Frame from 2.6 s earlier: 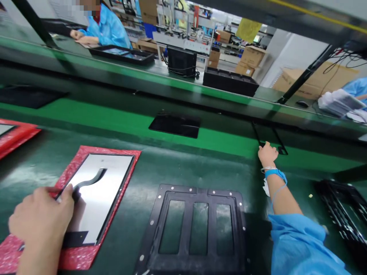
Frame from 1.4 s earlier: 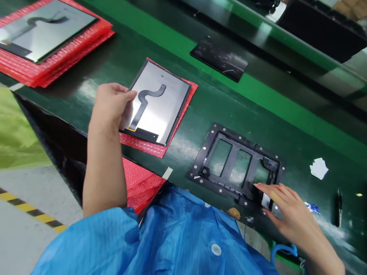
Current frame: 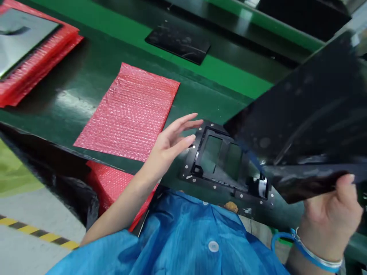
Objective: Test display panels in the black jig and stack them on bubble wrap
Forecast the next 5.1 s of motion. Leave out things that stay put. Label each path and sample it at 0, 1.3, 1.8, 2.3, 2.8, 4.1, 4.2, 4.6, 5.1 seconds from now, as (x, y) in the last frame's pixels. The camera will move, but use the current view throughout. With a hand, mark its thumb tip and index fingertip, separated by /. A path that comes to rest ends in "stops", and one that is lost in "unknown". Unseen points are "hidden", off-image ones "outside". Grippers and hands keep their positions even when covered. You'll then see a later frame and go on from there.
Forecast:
display panel with flex cable: hidden (249, 167) (246, 166) (244, 166) (241, 164) (234, 161) (236, 159) (246, 160) (240, 151)
left hand: (199, 138)/(199, 116) (204, 161)/(206, 137) (201, 158)/(210, 146) (204, 162)/(210, 146) (204, 161)/(211, 146) (247, 152)/(248, 135) (247, 150)/(246, 135) (260, 145)/(260, 137) (205, 113)/(197, 117)

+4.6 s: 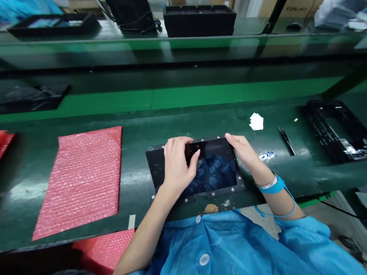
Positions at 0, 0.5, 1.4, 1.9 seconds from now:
display panel with flex cable: (193, 168) (185, 163) (186, 133) (179, 93)
left hand: (195, 151)/(192, 144) (138, 151)/(140, 154) (162, 159)/(160, 153) (156, 110)/(152, 109)
right hand: (223, 133)/(224, 146) (218, 133)/(217, 140) (222, 132)/(221, 141) (227, 137)/(222, 128)

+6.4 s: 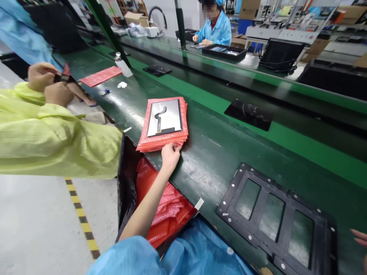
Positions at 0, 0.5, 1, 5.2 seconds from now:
stack of bubble-wrapped panels: (164, 126) (174, 149) (180, 146) (208, 158)
display panel with flex cable: (165, 118) (165, 118) (178, 138) (208, 143)
pink bubble wrap sheet: (164, 124) (164, 124) (178, 143) (214, 154)
left hand: (180, 147)/(177, 152) (141, 160)/(138, 157) (169, 143)/(166, 138) (182, 137)/(181, 136)

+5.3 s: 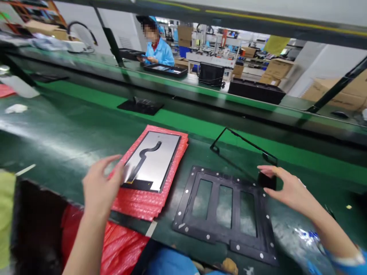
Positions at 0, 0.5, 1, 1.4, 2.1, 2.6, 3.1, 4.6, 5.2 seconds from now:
display panel with flex cable: (150, 160) (158, 162) (150, 157) (187, 171) (292, 200) (244, 214) (237, 211) (227, 204) (223, 202)
thin black plastic frame: (244, 157) (227, 211) (228, 210) (235, 209) (235, 209) hidden hidden hidden hidden
left hand: (126, 162)/(126, 159) (147, 154)/(140, 151) (136, 149)/(126, 151) (172, 173)/(168, 158) (193, 186)/(191, 170) (198, 207)/(197, 181) (199, 209)/(199, 183) (216, 218)/(222, 200) (270, 267)/(271, 240)
right hand: (266, 188)/(258, 171) (262, 243)/(244, 225) (250, 220)/(242, 210) (240, 223)/(231, 205) (317, 209)/(315, 205) (259, 208)/(265, 203) (258, 204)/(263, 202) (269, 211)/(288, 233) (276, 203)/(285, 211)

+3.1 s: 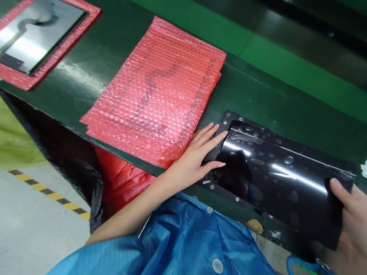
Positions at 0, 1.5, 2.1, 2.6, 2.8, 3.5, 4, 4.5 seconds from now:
display panel with flex cable: (281, 180) (279, 171) (273, 166) (295, 176) (315, 184) outside outside (350, 135)
left hand: (226, 166)/(229, 133) (246, 180)/(260, 162) (297, 233)/(305, 210) (298, 228)/(303, 208) (286, 174)/(293, 156) (280, 125)/(286, 110) (258, 92)/(240, 101) (238, 80)/(226, 95)
right hand: (319, 179)/(318, 174) (331, 190)/(336, 212) (343, 182)/(343, 190) (301, 151)/(324, 158) (317, 145)/(323, 159) outside/(335, 172) (366, 160)/(327, 156) (344, 167)/(317, 164)

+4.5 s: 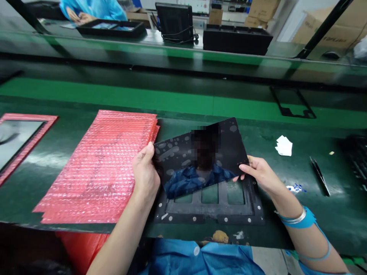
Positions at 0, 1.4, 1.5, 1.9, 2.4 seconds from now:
display panel with flex cable: (201, 157) (204, 94) (201, 92) stops
thin black plastic frame: (292, 102) (292, 102) (292, 102) (260, 95) (229, 116)
left hand: (154, 141)/(158, 148) (171, 156)/(179, 152) (174, 156)/(182, 154) (176, 155)/(183, 156) (154, 172)/(159, 155)
right hand: (237, 166)/(238, 166) (232, 100)/(233, 105) (241, 101)/(245, 102) (248, 107)/(254, 102) (244, 139)/(243, 123)

